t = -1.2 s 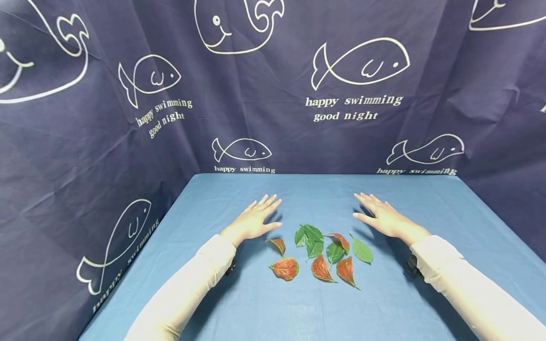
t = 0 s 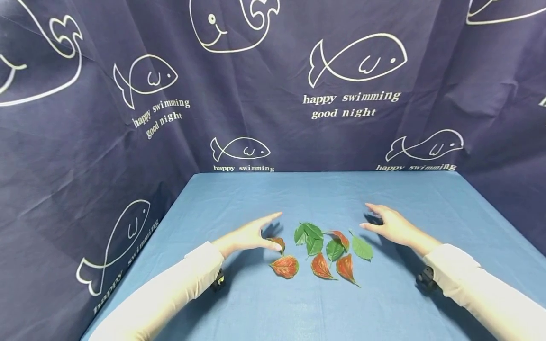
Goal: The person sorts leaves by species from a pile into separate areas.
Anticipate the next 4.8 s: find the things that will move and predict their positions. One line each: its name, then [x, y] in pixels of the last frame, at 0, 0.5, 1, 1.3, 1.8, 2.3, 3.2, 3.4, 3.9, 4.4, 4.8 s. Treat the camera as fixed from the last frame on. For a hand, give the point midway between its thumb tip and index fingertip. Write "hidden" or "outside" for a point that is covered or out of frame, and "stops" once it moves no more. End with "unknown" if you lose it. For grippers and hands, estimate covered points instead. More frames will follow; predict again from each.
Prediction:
light green leaf: [362, 248] [362, 248] [362, 248] [363, 249] [364, 249] [364, 248] [362, 249] [362, 249] [362, 245] [361, 242] [361, 236]
left hand: [286, 230] [286, 243] [286, 252] [288, 257] stops
right hand: [369, 214] [365, 226] [365, 236] [367, 241] [367, 245] [368, 244] [367, 243] [367, 243] [367, 240] [365, 235] [365, 229]

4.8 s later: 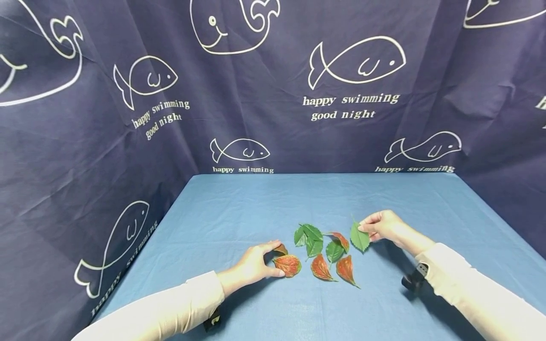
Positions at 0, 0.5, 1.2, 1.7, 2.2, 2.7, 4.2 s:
light green leaf: [360, 237] [359, 228] [360, 217] [357, 206] [358, 197] [367, 194] [373, 196]
right hand: [364, 230] [364, 221] [366, 212] [367, 203] [369, 196] [378, 191] [386, 195]

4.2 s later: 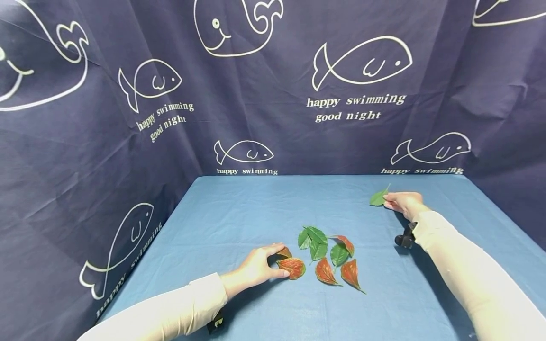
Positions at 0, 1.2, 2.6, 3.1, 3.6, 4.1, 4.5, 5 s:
right hand: [392, 198] [397, 199] [380, 191] [367, 191] [356, 194] [344, 199] [339, 201] [331, 204]

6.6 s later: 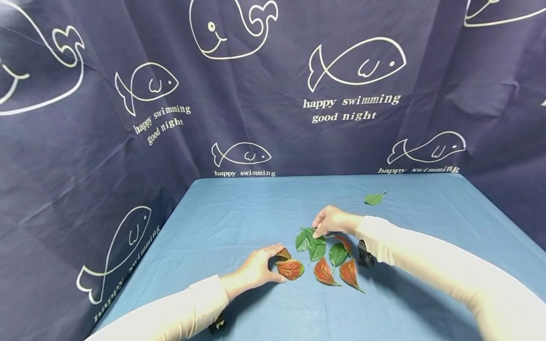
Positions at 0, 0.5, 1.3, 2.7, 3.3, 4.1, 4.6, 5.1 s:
green veined leaf: [315, 236] [314, 237] [313, 235] [321, 212] [331, 203] [347, 192] [353, 191] [353, 193]
right hand: [318, 234] [319, 236] [317, 230] [327, 207] [338, 197] [353, 188] [360, 187] [361, 190]

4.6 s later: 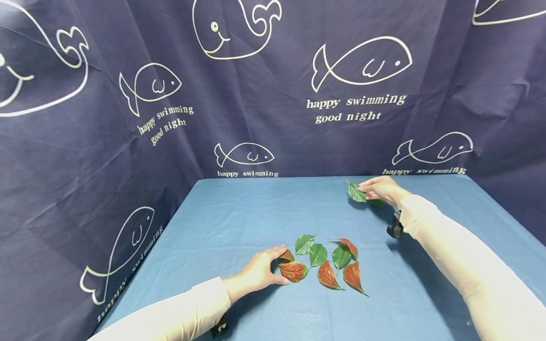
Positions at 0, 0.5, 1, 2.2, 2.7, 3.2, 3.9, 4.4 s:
right hand: [364, 188] [365, 191] [362, 195] [378, 183] [379, 183] [373, 185] [347, 195] [334, 202]

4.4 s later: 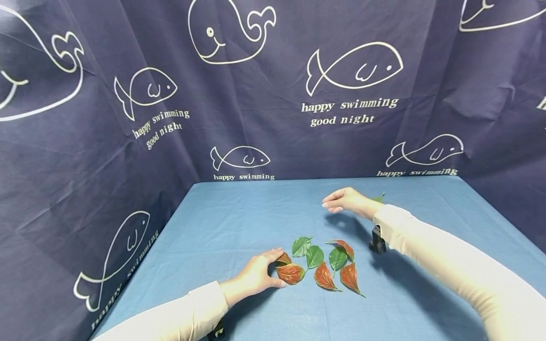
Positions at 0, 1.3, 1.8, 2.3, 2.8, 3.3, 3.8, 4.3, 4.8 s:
glossy green leaf: [301, 246] [300, 248] [299, 250] [301, 254] [301, 255] [301, 253] [299, 243] [304, 227] [311, 221]
right hand: [329, 204] [306, 236] [308, 244] [310, 247] [310, 249] [309, 248] [307, 238] [314, 224] [323, 219]

